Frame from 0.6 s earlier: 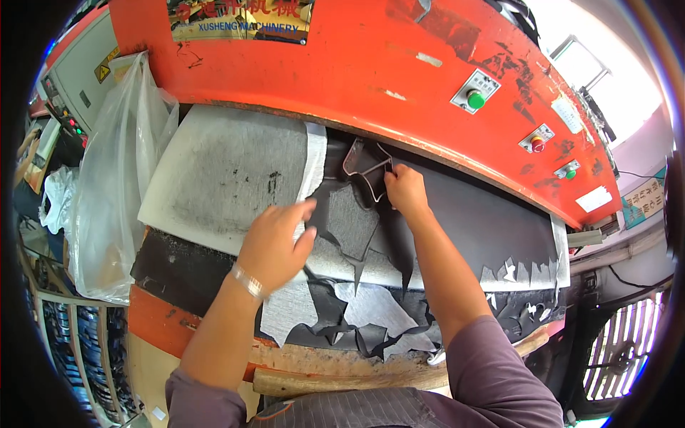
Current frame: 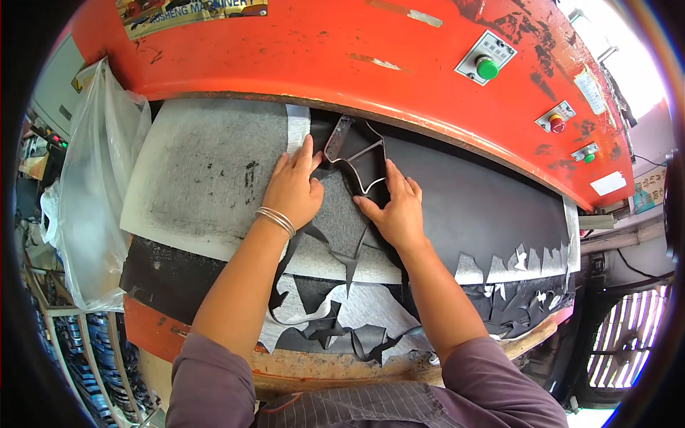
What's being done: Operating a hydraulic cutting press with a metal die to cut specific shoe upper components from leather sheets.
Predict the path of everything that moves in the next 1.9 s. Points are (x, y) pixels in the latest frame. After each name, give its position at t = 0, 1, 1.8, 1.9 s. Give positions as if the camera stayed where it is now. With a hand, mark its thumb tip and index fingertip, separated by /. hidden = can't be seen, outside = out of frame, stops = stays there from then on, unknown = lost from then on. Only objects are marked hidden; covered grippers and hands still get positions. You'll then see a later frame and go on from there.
metal cutting die: (355, 155) hidden (361, 172) (357, 167)
left hand: (311, 180)/(306, 133) (515, 258)/(484, 266) (338, 385)/(329, 381) (337, 377)/(328, 373)
right hand: (358, 201)/(391, 162) (630, 208)/(623, 210) (353, 203)/(368, 182) (334, 188)/(358, 167)

